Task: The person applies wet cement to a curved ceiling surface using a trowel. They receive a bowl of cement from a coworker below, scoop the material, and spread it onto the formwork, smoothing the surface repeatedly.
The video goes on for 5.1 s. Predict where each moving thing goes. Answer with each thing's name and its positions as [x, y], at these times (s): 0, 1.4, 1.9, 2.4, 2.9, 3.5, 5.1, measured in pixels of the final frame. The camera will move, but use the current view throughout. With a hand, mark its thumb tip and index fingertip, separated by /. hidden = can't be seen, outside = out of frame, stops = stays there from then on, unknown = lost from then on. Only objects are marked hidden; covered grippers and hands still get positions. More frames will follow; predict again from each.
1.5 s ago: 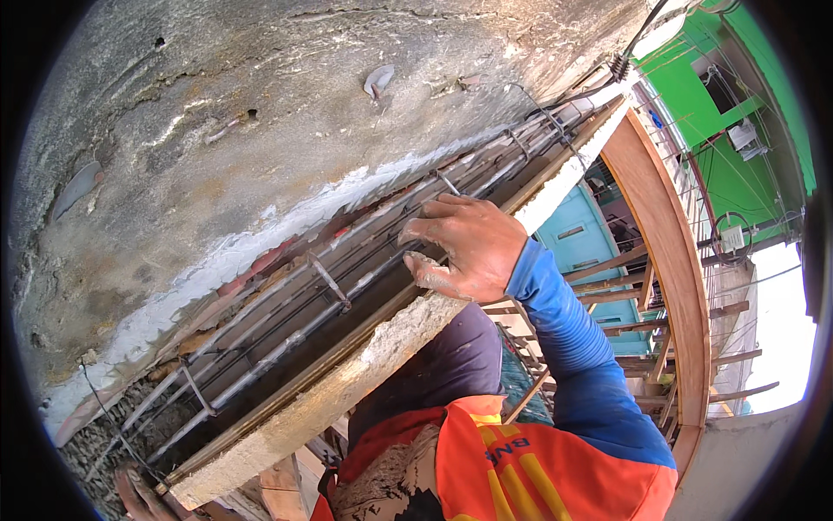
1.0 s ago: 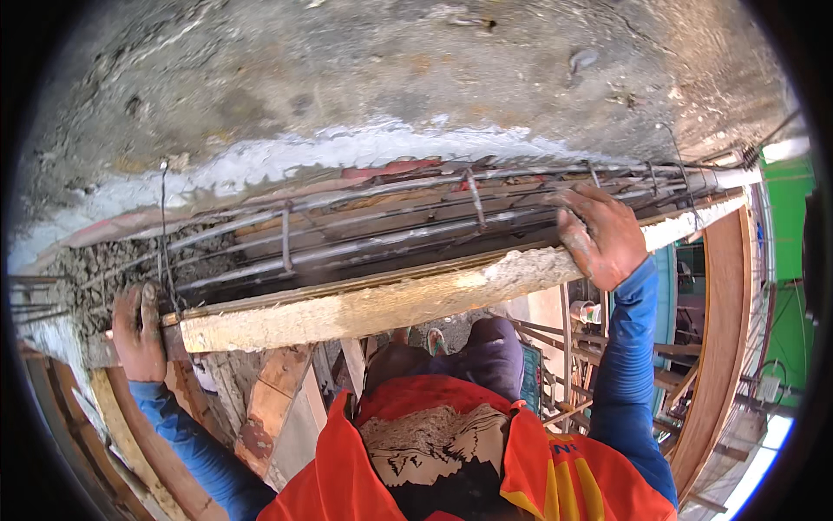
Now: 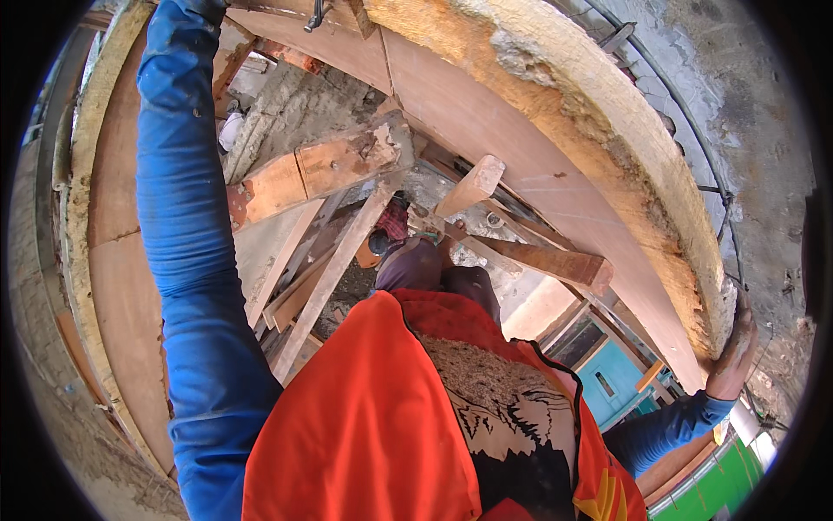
left hand: outside outside [320, 131]/[342, 82] [324, 202]/[329, 185] [344, 178]/[345, 161] [363, 154]/[362, 136] unknown
right hand: [744, 319]/[740, 291] [759, 325]/[775, 304] [437, 375]/[444, 373] [347, 317]/[348, 317] [392, 308]/[391, 309] [405, 301]/[402, 302] [441, 334]/[436, 338]

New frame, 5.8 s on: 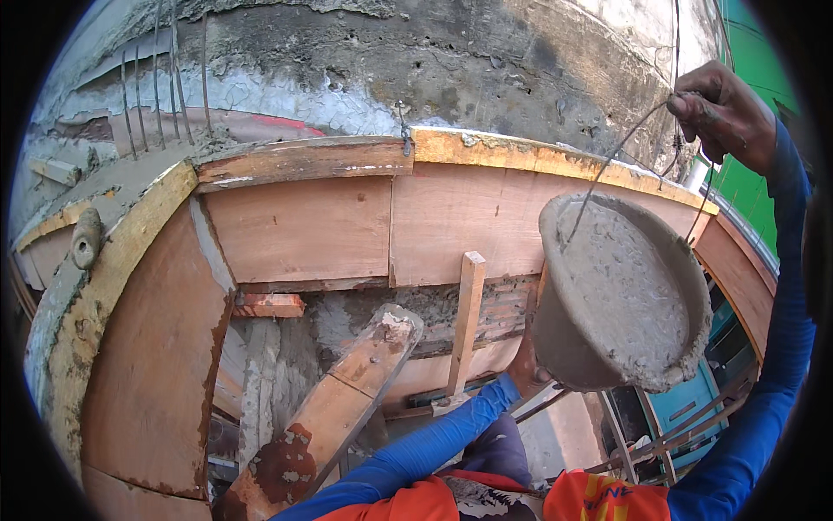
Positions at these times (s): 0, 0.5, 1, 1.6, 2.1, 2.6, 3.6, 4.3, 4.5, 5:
gray cement bucket with wire handle: [617, 294] [358, 144] [251, 83] [366, 68] [373, 39] [337, 51] hidden [554, 471] [546, 477] [497, 492]
left hand: [547, 341]/[528, 296] [387, 274]/[361, 246] [184, 93]/[220, 86] outside outside outside unknown
right hand: [671, 104]/[690, 131] outside outside [419, 10]/[431, 15] [444, 17]/[453, 26] [427, 35]/[422, 43] unknown

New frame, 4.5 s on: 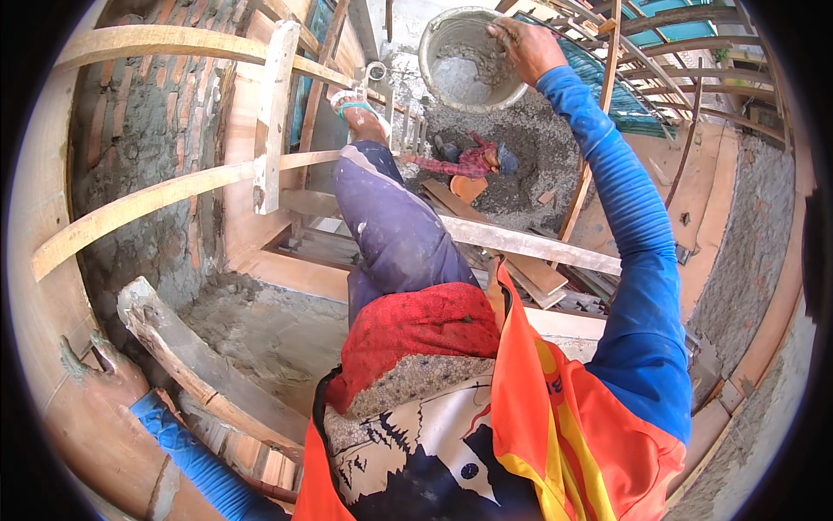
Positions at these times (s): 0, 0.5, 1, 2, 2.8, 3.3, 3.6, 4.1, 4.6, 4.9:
gray cement bucket with wire handle: [472, 60] [449, 96] [412, 29] hidden hidden hidden hidden hidden hidden hidden
left hand: [90, 331]/[64, 334] [122, 328]/[96, 328] [126, 325]/[99, 325] [127, 320]/[98, 320] [114, 342]/[101, 324] [129, 308]/[110, 296] [132, 302]/[116, 291] [101, 299]/[82, 291] [60, 248]/[39, 234] [87, 209]/[74, 197]
right hand: [495, 31]/[497, 21] [467, 70]/[472, 74] [429, 8]/[440, 15] [491, 180]/[500, 180] [475, 161]/[479, 159] [471, 186]/[476, 186] [488, 175]/[490, 178] [577, 207]/[586, 206] [508, 164]/[515, 160] [500, 159]/[505, 156]

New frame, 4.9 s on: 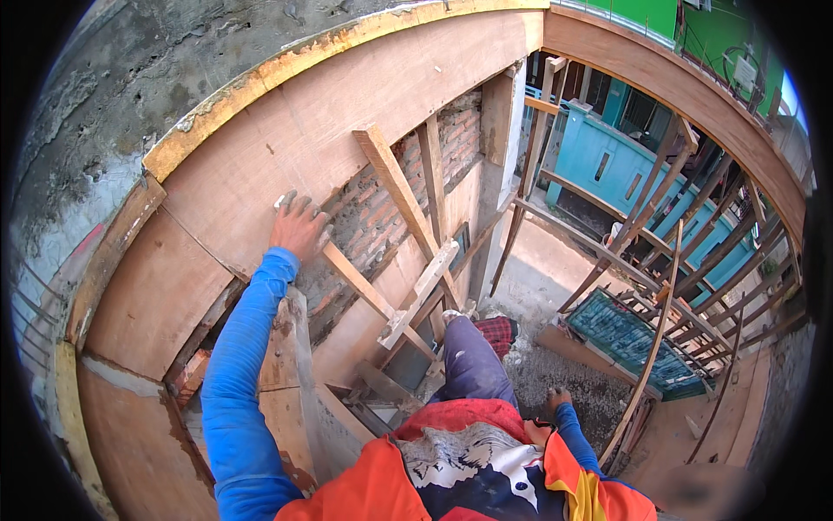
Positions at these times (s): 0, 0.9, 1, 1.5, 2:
left hand: [324, 230]/[321, 216] [311, 200]/[311, 191] [313, 199]/[311, 191] [310, 190]/[304, 182] [305, 190]/[298, 181]
right hand: [547, 390]/[551, 391] [529, 400]/[533, 402] [527, 404]/[532, 405] [518, 426]/[521, 428] [519, 411]/[522, 412]

